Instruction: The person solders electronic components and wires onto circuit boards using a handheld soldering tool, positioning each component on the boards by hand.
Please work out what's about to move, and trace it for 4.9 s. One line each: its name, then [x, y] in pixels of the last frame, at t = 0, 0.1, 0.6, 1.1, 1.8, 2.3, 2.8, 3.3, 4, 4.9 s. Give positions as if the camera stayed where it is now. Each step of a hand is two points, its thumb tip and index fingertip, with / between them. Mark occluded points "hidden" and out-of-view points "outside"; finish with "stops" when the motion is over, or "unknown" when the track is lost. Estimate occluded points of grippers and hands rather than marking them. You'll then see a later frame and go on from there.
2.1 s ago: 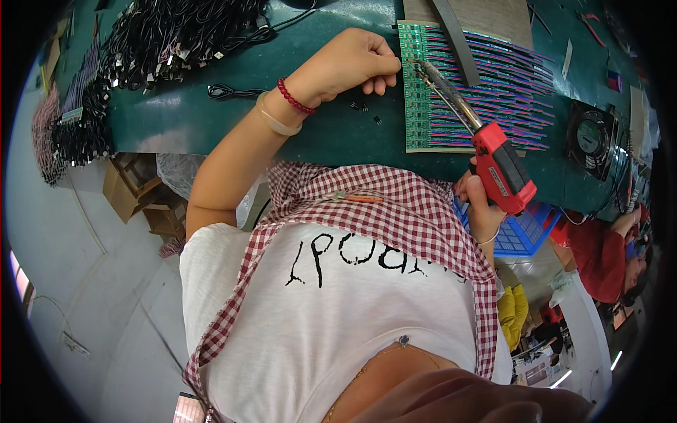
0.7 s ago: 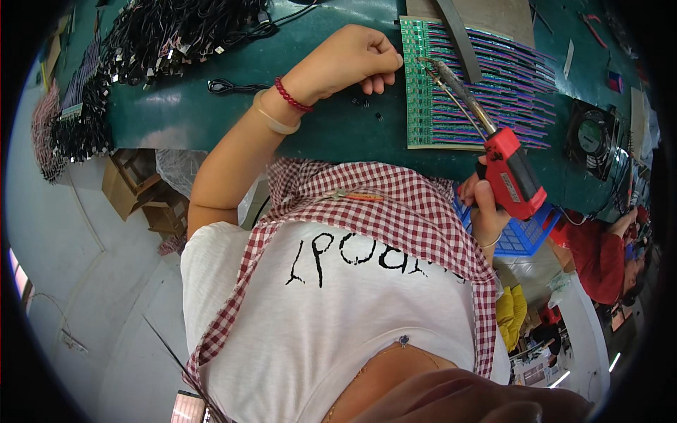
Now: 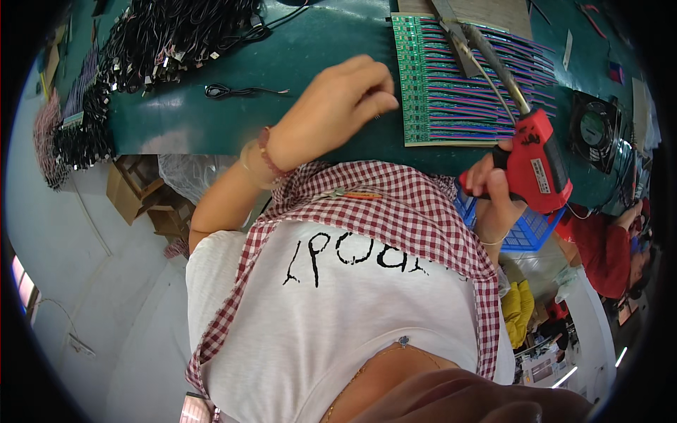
red and black soldering gun: [532, 140] [528, 126] [500, 105] [504, 150] [492, 157] [496, 156] [504, 160] [505, 156] hidden [497, 141]
small black capacitor: [401, 124] [407, 127] [440, 149] [398, 67] [400, 68] [400, 68] [400, 68] [400, 67] [399, 67] hidden
left hand: [392, 104]/[384, 96] [426, 130]/[414, 123] [431, 149]/[428, 144] [395, 68]/[386, 75] [398, 68]/[388, 77] unknown
right hand: [491, 169]/[498, 139] [473, 162]/[491, 128] [448, 152]/[471, 113] [480, 178]/[484, 153] [465, 183]/[469, 176] [469, 183]/[477, 160] [475, 184]/[480, 160] [477, 181]/[483, 154] unknown

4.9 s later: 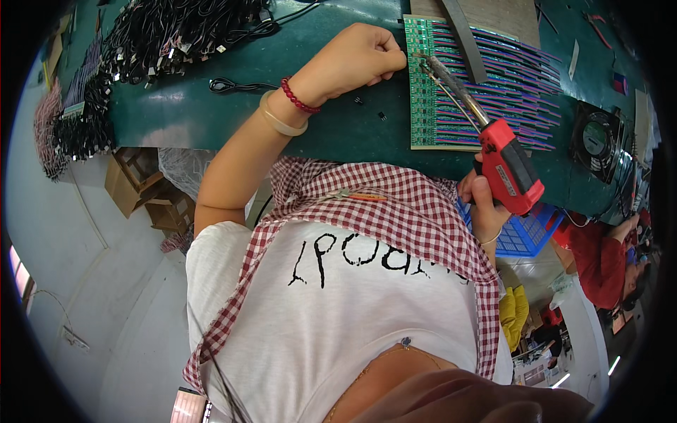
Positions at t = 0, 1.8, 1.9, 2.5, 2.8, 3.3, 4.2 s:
red and black soldering gun: [501, 147] [514, 152] [515, 152] [548, 156] [532, 138] [493, 126] [498, 165]
small black capacitor: [359, 100] [359, 100] [359, 100] [395, 124] [414, 137] [444, 160] [407, 78]
left hand: [404, 61]/[394, 70] [405, 61]/[392, 69] [403, 62]/[390, 71] [361, 100]/[357, 93] [435, 139]/[433, 134] [439, 157]/[435, 152] [407, 77]/[397, 86]
right hand: [476, 177]/[481, 153] [486, 177]/[492, 152] [487, 177]/[493, 152] [519, 181]/[520, 149] [486, 171]/[502, 138] [446, 168]/[464, 133] [473, 193]/[480, 168]

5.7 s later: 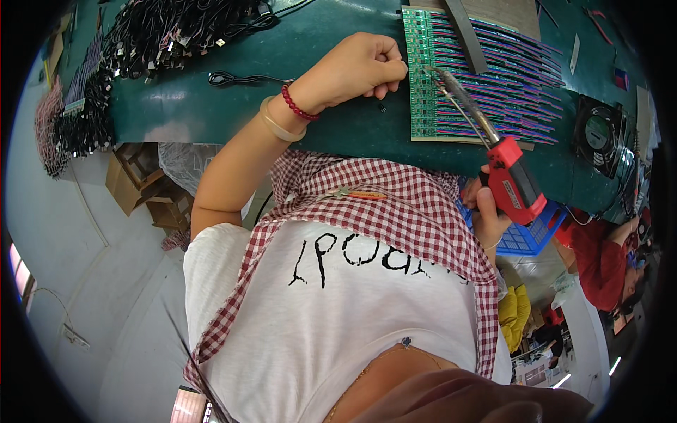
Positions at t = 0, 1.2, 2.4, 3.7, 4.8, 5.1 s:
red and black soldering gun: [508, 163] [544, 149] [508, 168] [507, 174] [550, 172] [554, 169]
small black capacitor: [383, 108] [430, 143] [408, 82] [408, 81] hidden hidden
right hand: [477, 187]/[484, 165] [501, 180]/[508, 148] [485, 194]/[485, 165] [479, 197]/[483, 171] [525, 193]/[522, 161] [530, 190]/[526, 158]

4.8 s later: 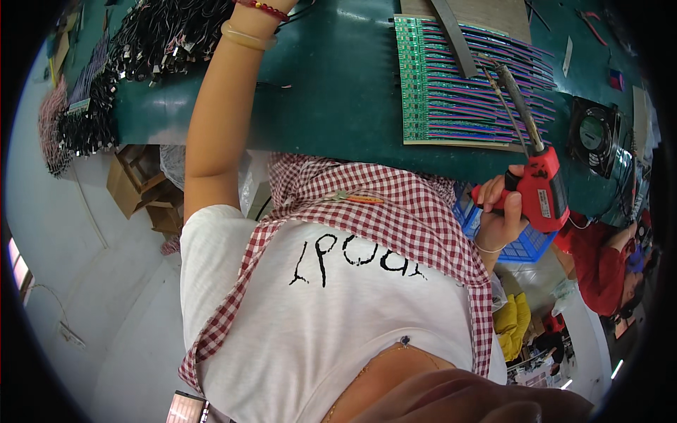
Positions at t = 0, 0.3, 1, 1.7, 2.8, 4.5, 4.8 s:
red and black soldering gun: [543, 172] [547, 169] [548, 165] [482, 115] [495, 179] stops
small black capacitor: hidden hidden [359, 80] [434, 167] [401, 98] stops
left hand: outside outside [351, 78]/[345, 76] [435, 179]/[425, 158] [397, 96]/[393, 101] stops
right hand: [519, 193]/[515, 163] [523, 190]/[519, 159] [523, 189]/[518, 157] [434, 168]/[450, 127] [466, 202]/[475, 179] stops

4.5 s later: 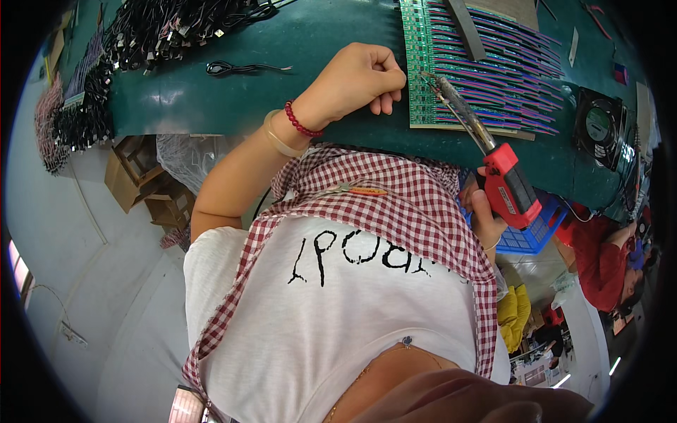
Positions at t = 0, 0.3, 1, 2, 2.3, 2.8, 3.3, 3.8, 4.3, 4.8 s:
red and black soldering gun: [504, 169] [499, 168] [525, 168] [543, 159] [550, 152] [520, 110] [482, 112] [507, 166] [497, 172] [493, 176]
small black capacitor: hidden hidden hidden hidden hidden [455, 146] [432, 150] [406, 86] stops
left hand: [403, 79]/[397, 86] [404, 78]/[397, 87] [384, 48]/[375, 70] [378, 71]/[375, 66] [391, 76]/[390, 69] [447, 141]/[449, 130] [422, 140]/[419, 142] [404, 87]/[393, 93] stops
right hand: [473, 190]/[481, 167] [468, 192]/[479, 170] [495, 187]/[499, 161] [509, 181]/[512, 151] [513, 178]/[520, 146] [454, 149]/[483, 110] [437, 158]/[449, 123] [479, 191]/[485, 165] [471, 197]/[479, 175] [461, 203]/[470, 183]

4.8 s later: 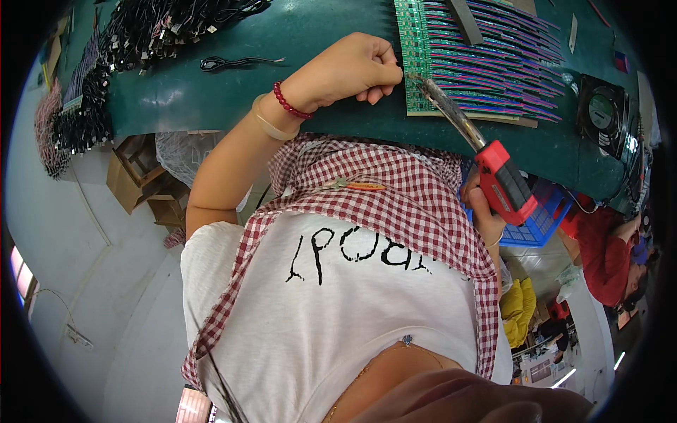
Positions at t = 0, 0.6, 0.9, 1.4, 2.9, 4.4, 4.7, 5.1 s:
red and black soldering gun: [496, 166] [503, 162] [513, 163] [507, 164] [536, 159] [417, 95] [519, 136] [526, 166]
left hand: [400, 76]/[391, 78] [401, 76]/[390, 78] [401, 75]/[390, 77] [401, 76]/[390, 78] [351, 44]/[347, 37] [379, 127]/[374, 128] [394, 99]/[382, 109] [396, 85]/[390, 92]
right hand: [463, 194]/[472, 174] [475, 186]/[482, 161] [482, 186]/[488, 160] [476, 187]/[485, 167] [506, 179]/[508, 152] [409, 149]/[435, 102] [489, 173]/[491, 144] [504, 195]/[501, 163]

